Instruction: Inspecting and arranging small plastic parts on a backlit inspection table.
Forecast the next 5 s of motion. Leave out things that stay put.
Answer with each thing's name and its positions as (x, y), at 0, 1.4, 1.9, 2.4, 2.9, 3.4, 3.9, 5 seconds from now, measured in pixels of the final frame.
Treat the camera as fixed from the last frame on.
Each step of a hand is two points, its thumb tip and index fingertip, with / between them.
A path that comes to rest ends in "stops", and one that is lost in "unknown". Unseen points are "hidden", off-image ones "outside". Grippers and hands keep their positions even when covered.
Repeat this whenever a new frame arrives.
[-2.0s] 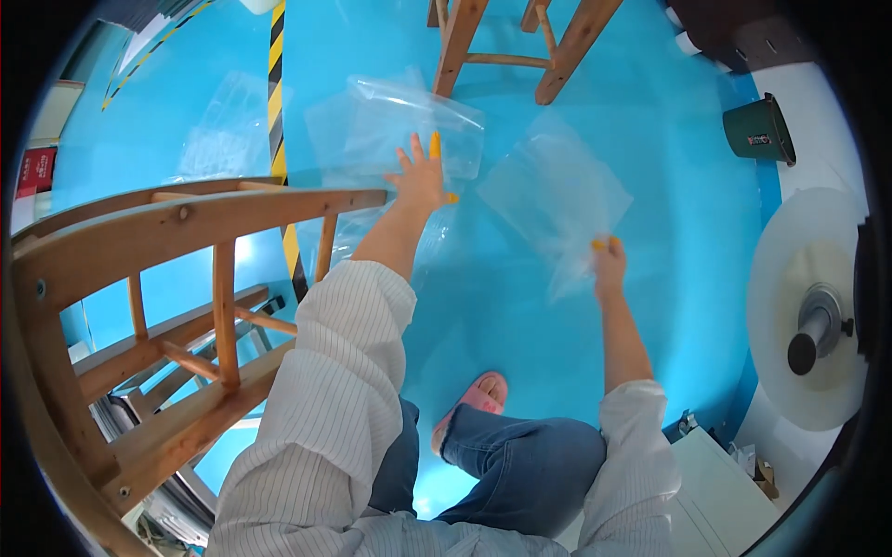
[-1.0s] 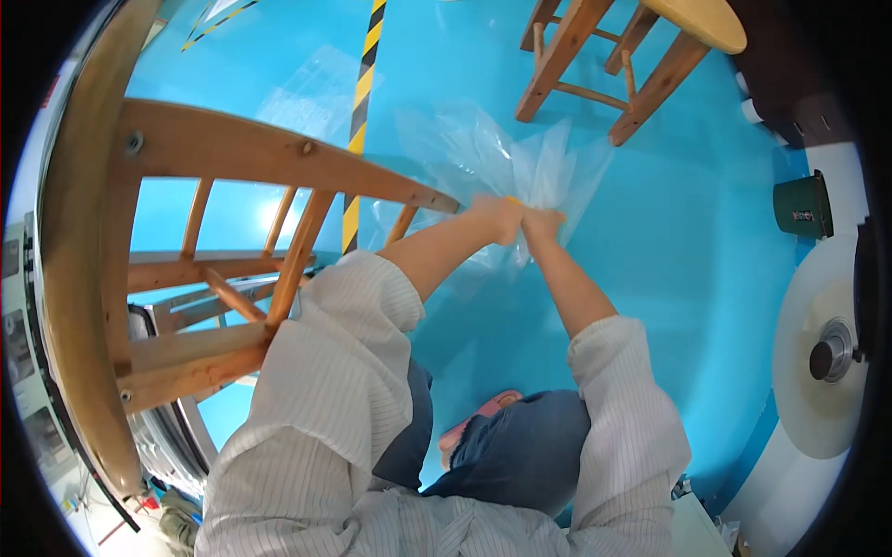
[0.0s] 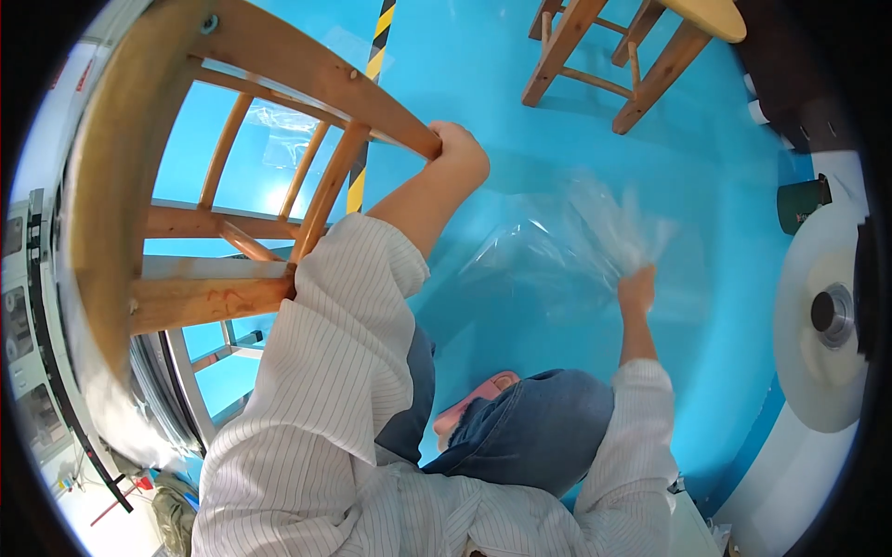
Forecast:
bunch of clear plastic film: (592, 244) (325, 540) (155, 408) (96, 248) (182, 94) (254, 93) (259, 100) (163, 98)
clear plastic film sheet: (286, 125) (286, 125) (286, 125) (286, 125) (286, 125) (286, 125) (303, 120) hidden
left hand: (464, 177)/(447, 160) (300, 504)/(306, 492) (146, 399)/(148, 388) (95, 246)/(93, 224) (181, 94)/(185, 70) (254, 95)/(254, 81) (257, 101)/(259, 87) (164, 92)/(175, 98)
right hand: (631, 274)/(644, 264) outside (134, 480)/(143, 472) (49, 275)/(62, 261) (276, 157)/(297, 169) (355, 159)/(383, 167) (301, 125)/(298, 159) (164, 101)/(166, 94)

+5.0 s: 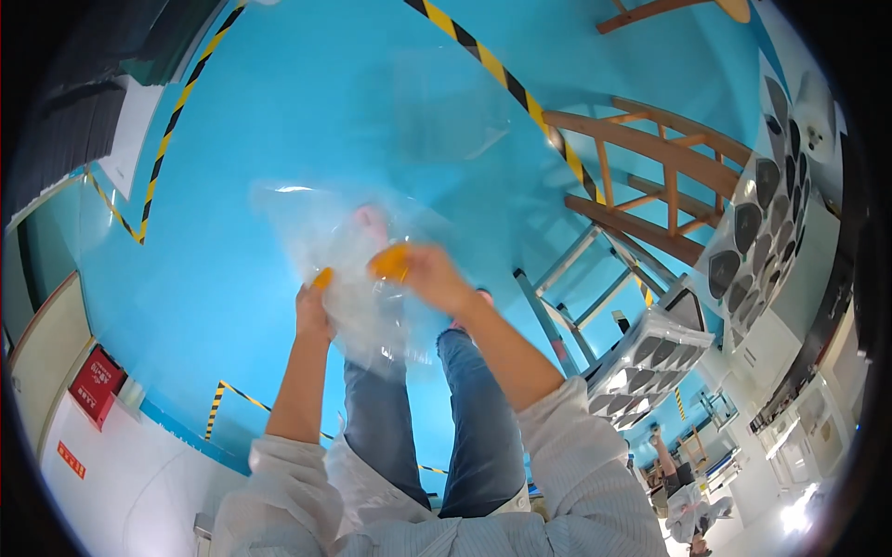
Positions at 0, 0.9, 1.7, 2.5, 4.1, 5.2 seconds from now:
bunch of clear plastic film: (355, 272) (342, 333) (555, 534) (580, 541) (556, 555) hidden
left hand: (334, 270)/(337, 262) (320, 371)/(321, 352) (517, 527)/(530, 513) (575, 541)/(588, 536) (550, 553)/(555, 552) (530, 550)/(530, 548)
right hand: (398, 263)/(387, 256) (363, 409)/(358, 402) outside outside/(539, 556) (530, 537)/(530, 535) outside

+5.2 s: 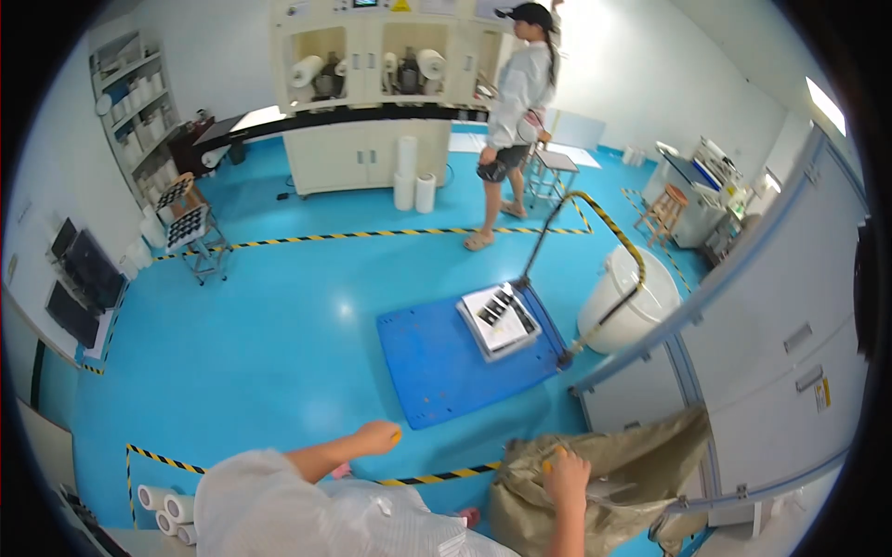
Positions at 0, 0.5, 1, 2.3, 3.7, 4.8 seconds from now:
black two-window printed panel sheet: hidden hidden hidden (200, 109) (221, 115) (222, 116)
left hand: (413, 443)/(413, 443) (260, 374)/(263, 370) (243, 293)/(245, 293) (201, 181)/(201, 183) (195, 167)/(195, 171) (196, 142)/(195, 142)
right hand: (560, 478)/(571, 463) (318, 328)/(322, 313) (286, 229)/(287, 221) (205, 154)/(204, 155) (229, 104)/(229, 107) (232, 108)/(234, 111)

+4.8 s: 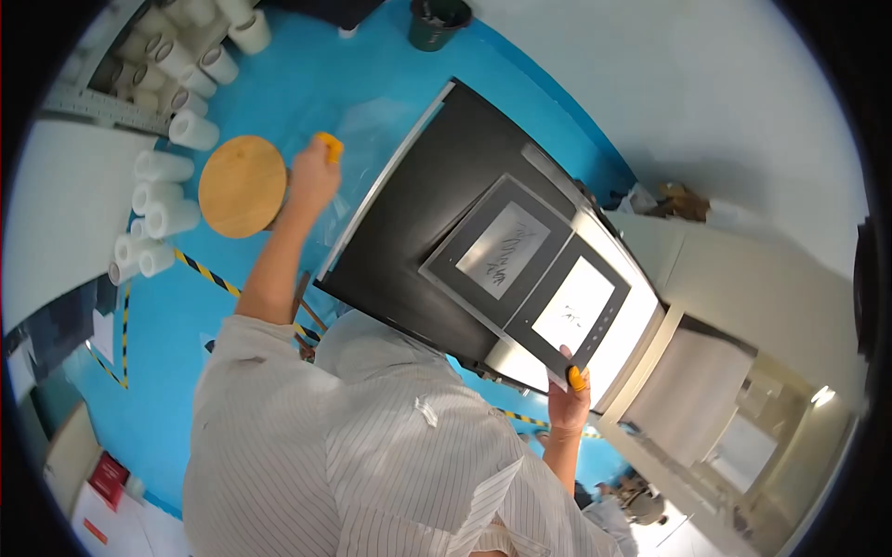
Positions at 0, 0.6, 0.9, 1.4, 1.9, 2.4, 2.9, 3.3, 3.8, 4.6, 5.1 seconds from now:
black two-window printed panel sheet: (532, 276) (649, 400) (653, 395) (582, 309) (523, 268) (526, 260) (538, 267) (549, 283) (571, 293) (547, 285) (553, 293)
clear protective film: (360, 160) (513, 247) (493, 241) (502, 251) (510, 259) (516, 234) (501, 241) (507, 252) (518, 258) hidden hidden
left hand: (331, 157)/(328, 150) (560, 270)/(567, 253) (538, 301)/(535, 278) (457, 241)/(473, 237) (421, 203)/(430, 195) (427, 205)/(424, 190) (423, 203)/(424, 181) (441, 215)/(438, 207) (457, 220)/(453, 206) (465, 216)/(457, 194) (469, 223)/(468, 197)
right hand: (580, 374)/(575, 361) (610, 439)/(614, 419) (614, 427)/(618, 408) (500, 358)/(505, 339) (535, 292)/(548, 296) (507, 266)/(516, 264) (521, 267)/(534, 265) (534, 270)/(542, 276) (538, 292)/(548, 277) (519, 270)/(528, 261) (526, 276)/(532, 267)

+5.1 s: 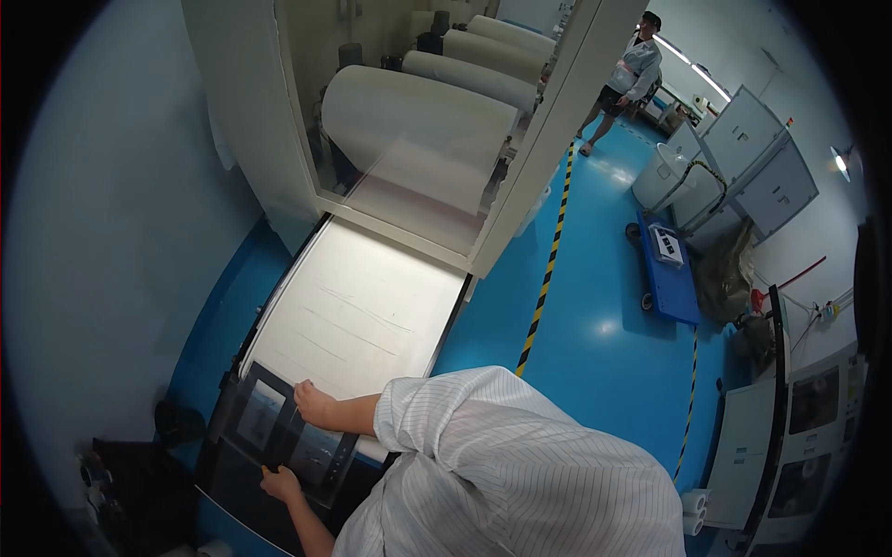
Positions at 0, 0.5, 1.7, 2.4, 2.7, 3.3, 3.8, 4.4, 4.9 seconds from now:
black two-window printed panel sheet: (288, 433) (290, 428) (297, 413) (304, 396) (307, 389) (310, 384) (311, 385) (316, 377) (306, 362)
left hand: (278, 468)/(262, 467) (281, 465)/(269, 464) (292, 449)/(279, 448) (309, 432)/(291, 432) (309, 426)/(299, 426) (314, 424)/(300, 421) (310, 424)/(294, 421) (327, 449)/(316, 440) (430, 530)/(420, 534)
right hand: (311, 413)/(306, 402) (310, 408)/(308, 398) (315, 385)/(312, 366) (332, 362)/(327, 345) (336, 351)/(332, 336) (341, 345)/(335, 329) (340, 360)/(337, 342) (349, 374)/(332, 356) (335, 357)/(319, 337)

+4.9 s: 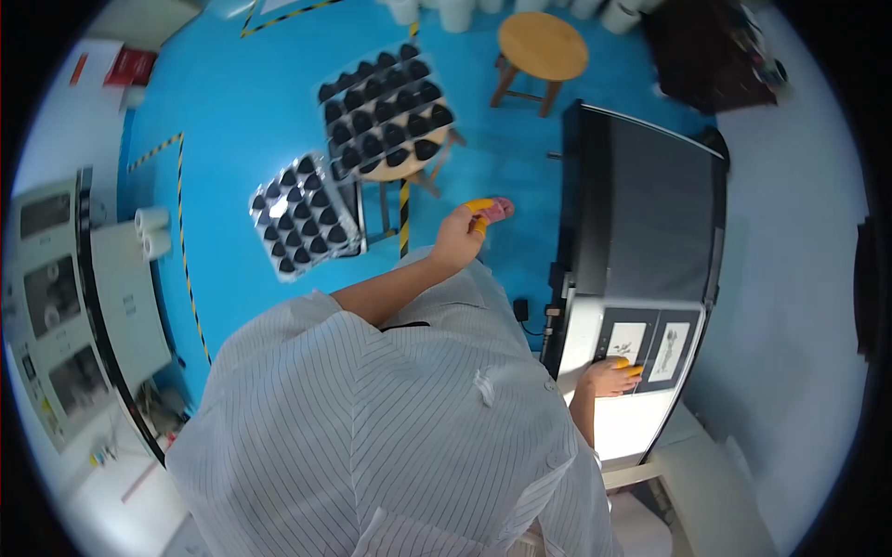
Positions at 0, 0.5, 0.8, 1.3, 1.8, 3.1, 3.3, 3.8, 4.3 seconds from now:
stack of sheets of black shield-shaped parts: (302, 216) (302, 216) (304, 219) (316, 223) (321, 226) (265, 218) (254, 213) (267, 139) (373, 132)
sheet of black shield-shaped parts: (386, 111) (386, 111) (386, 111) (386, 111) (385, 115) (410, 141) (398, 132) stops
left hand: (481, 224)/(488, 211) (340, 243)/(328, 237) (350, 250)/(341, 237) (297, 252)/(280, 263) (289, 267)/(290, 276) (231, 246)/(238, 234) (215, 234)/(223, 220) (217, 151)/(228, 140) (389, 83)/(390, 75)
right hand: (623, 361)/(640, 370) (531, 256)/(542, 229) (415, 256)/(409, 233) (376, 222)/(375, 206) (368, 178)/(356, 155) (467, 160)/(472, 165) (401, 188)/(415, 185) (296, 228)/(297, 170) (393, 149)/(394, 138)

